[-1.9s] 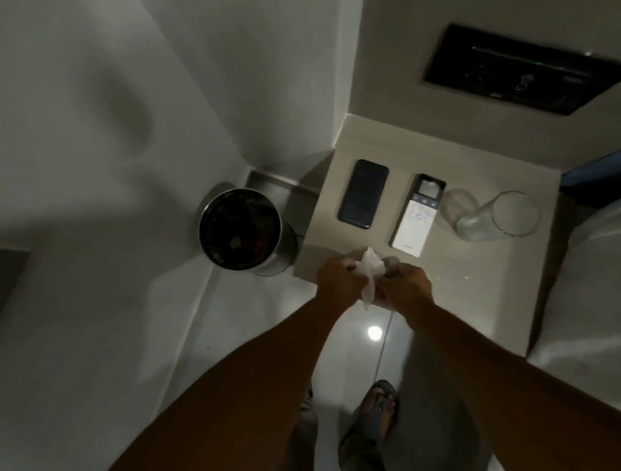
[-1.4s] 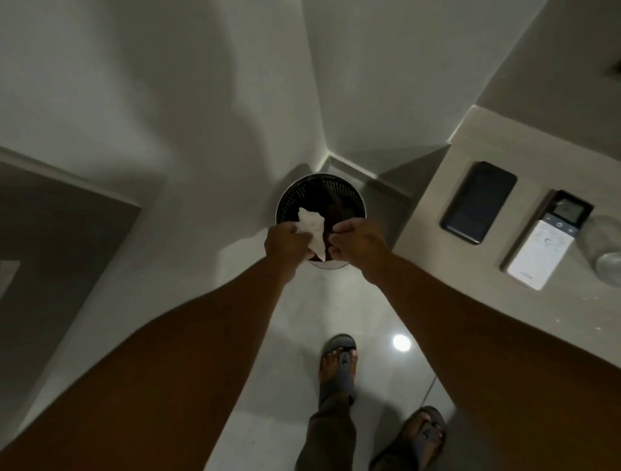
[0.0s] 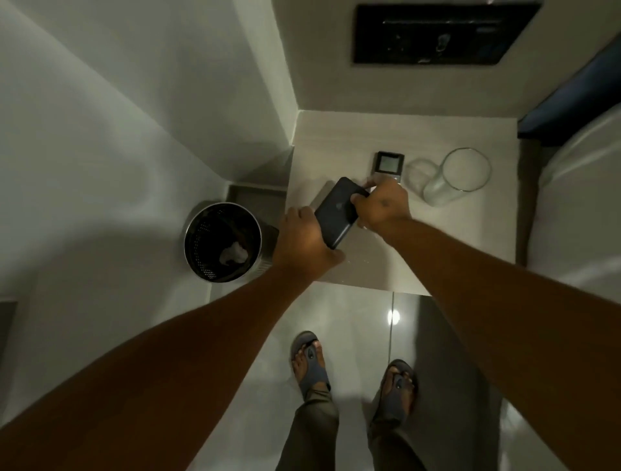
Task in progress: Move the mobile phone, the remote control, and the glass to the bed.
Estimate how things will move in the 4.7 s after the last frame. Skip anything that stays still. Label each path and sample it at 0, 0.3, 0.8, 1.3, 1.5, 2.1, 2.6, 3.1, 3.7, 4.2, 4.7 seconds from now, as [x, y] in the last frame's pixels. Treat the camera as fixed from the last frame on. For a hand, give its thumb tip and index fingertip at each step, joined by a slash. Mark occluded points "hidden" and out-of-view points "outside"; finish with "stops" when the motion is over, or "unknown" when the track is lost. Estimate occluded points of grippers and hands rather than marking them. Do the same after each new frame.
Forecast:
black mobile phone: [337, 211] [496, 223] outside outside stops
white remote control with display: [386, 177] [386, 177] [386, 177] [386, 177] [386, 177] [373, 198] [424, 250] outside outside stops
left hand: [345, 256]/[317, 218] [491, 283]/[469, 220] outside [490, 276]/[484, 236] [368, 232]/[356, 212] [354, 220]/[356, 209] [405, 289]/[415, 269] outside outside [403, 221]/[394, 190] [455, 207]/[478, 166]
right hand: [361, 196]/[366, 189] [547, 210]/[559, 206] outside outside [448, 225]/[441, 223] [388, 215]/[385, 211] [460, 285]/[453, 276] outside outside [440, 248]/[447, 245] [432, 196]/[457, 178]

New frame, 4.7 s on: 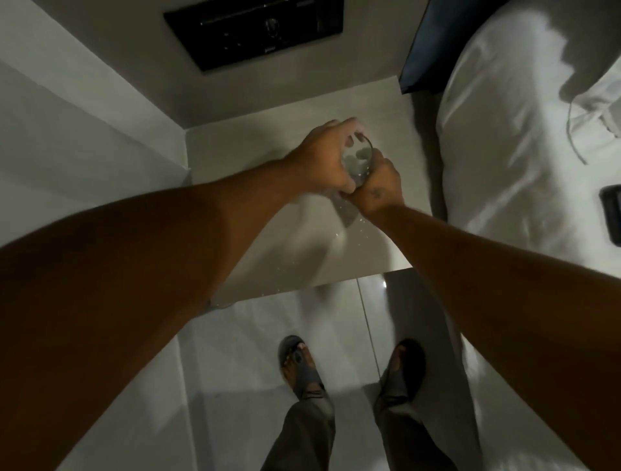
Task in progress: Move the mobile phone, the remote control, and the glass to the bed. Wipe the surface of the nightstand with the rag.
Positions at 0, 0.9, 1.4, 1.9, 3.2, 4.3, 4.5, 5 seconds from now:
clear drinking glass: [356, 158] outside outside outside hidden hidden hidden hidden
coral red rag: outside outside outside outside [406, 217] [356, 239] [397, 177] [378, 226]
left hand: [351, 188]/[363, 139] outside outside outside [404, 187]/[401, 170] [259, 211]/[247, 182] stops
right hand: [334, 181]/[356, 153] outside outside outside [416, 252]/[426, 244] [343, 259]/[354, 225] [365, 164]/[384, 136] [353, 249]/[362, 219]

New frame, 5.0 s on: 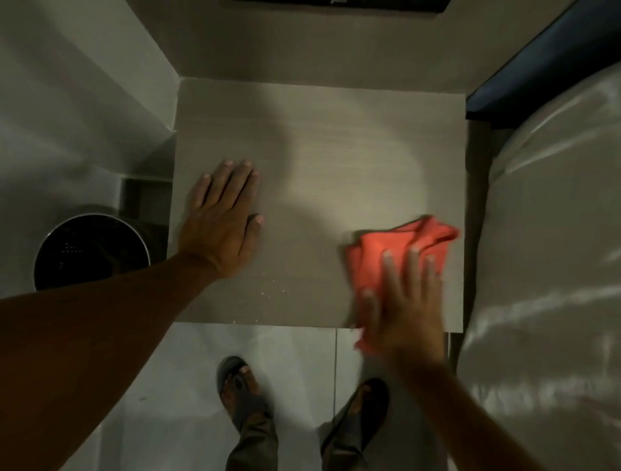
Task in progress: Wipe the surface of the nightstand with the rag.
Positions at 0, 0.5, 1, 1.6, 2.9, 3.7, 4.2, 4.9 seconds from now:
coral red rag: [398, 269] [274, 160] [439, 151] [321, 228] [261, 273] [220, 269] [200, 153] [206, 140]
left hand: [256, 212]/[249, 170] [256, 213]/[248, 174] [256, 215]/[248, 171] [255, 213]/[248, 171] [306, 299]/[317, 260] [279, 278]/[275, 239] [237, 139]/[226, 99] [239, 120]/[239, 96]
right hand: [364, 292]/[382, 257] [269, 173]/[272, 139] [415, 136]/[447, 115] [363, 200]/[380, 174] [383, 207]/[399, 176] stops

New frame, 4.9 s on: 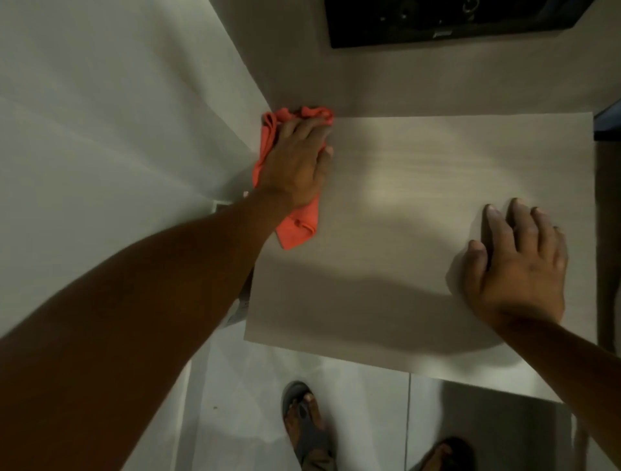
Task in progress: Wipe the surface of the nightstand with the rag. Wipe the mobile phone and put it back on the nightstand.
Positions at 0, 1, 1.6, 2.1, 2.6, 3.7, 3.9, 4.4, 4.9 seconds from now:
black mobile phone: hidden hidden hidden hidden hidden outside outside [411, 288] [373, 237]
coral red rag: [293, 172] [412, 275] [542, 282] [522, 200] [448, 279] [475, 290] [475, 290] [475, 290] [372, 348]
left hand: [325, 152]/[325, 130] [331, 244]/[324, 208] [330, 243]/[323, 206] [330, 243]/[323, 205] [332, 244]/[324, 207] outside outside [387, 280]/[443, 301] [349, 287]/[380, 287]
right hand: [480, 240]/[500, 207] [461, 232]/[494, 205] [502, 274]/[526, 242] [495, 186]/[522, 153] [421, 270]/[439, 232] outside unknown

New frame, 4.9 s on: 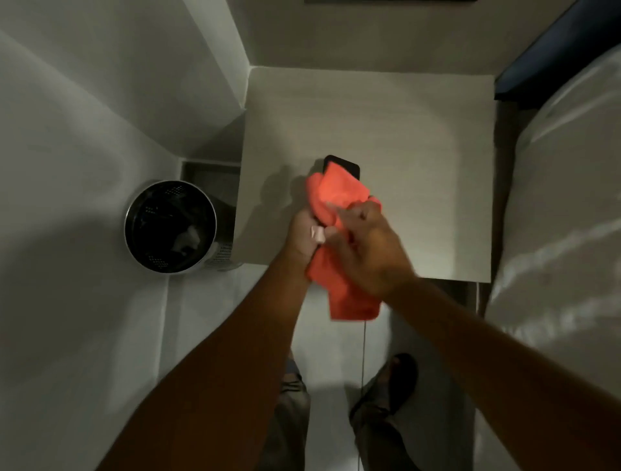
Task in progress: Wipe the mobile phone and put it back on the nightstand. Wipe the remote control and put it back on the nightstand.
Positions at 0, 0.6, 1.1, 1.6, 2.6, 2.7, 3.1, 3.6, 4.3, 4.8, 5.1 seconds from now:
black mobile phone: [341, 170] [334, 203] [293, 150] [299, 148] [295, 160] stops
white remote control with display: hidden hidden hidden hidden outside outside [437, 206] [339, 203] [354, 180] [364, 163] [364, 168]
coral red rag: [343, 242] [360, 182] [401, 221] [400, 221] [385, 210] [385, 210] [385, 210] [380, 236] [394, 206] [436, 222] [435, 225]
left hand: [323, 205]/[347, 207] [330, 196]/[356, 193] [309, 154]/[296, 151] [320, 183]/[281, 173] outside outside [433, 179]/[473, 201] [327, 188]/[354, 207] [373, 216]/[400, 216] [388, 180]/[363, 175] [388, 182]/[348, 184]
right hand: [334, 227]/[334, 205] [348, 168]/[350, 147] [384, 207]/[388, 197] [383, 206]/[388, 196] outside outside [492, 174]/[484, 187] [383, 210]/[384, 186] [392, 174]/[389, 153] [428, 198]/[430, 191] [429, 207]/[429, 194]

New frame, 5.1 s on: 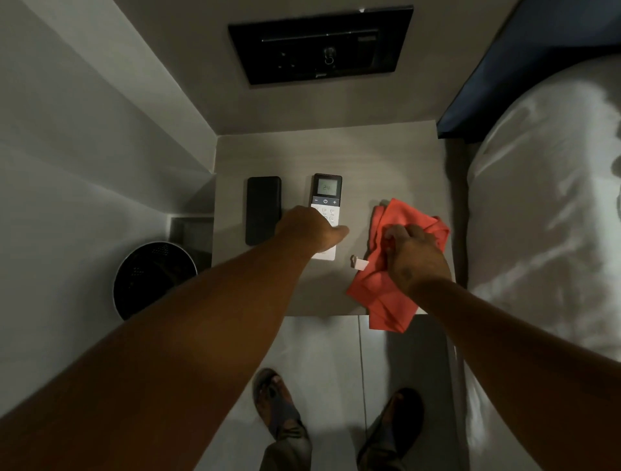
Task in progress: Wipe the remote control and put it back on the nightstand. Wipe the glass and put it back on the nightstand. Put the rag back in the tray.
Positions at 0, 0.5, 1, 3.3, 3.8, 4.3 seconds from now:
clear drinking glass: outside outside outside [408, 192] [406, 191] outside
coral red rag: [398, 262] [410, 260] [410, 260] hidden hidden outside
left hand: [347, 228]/[313, 231] outside/[610, 258] outside [415, 216]/[393, 180] [403, 224]/[368, 189] outside
right hand: [387, 246]/[388, 233] outside outside unknown

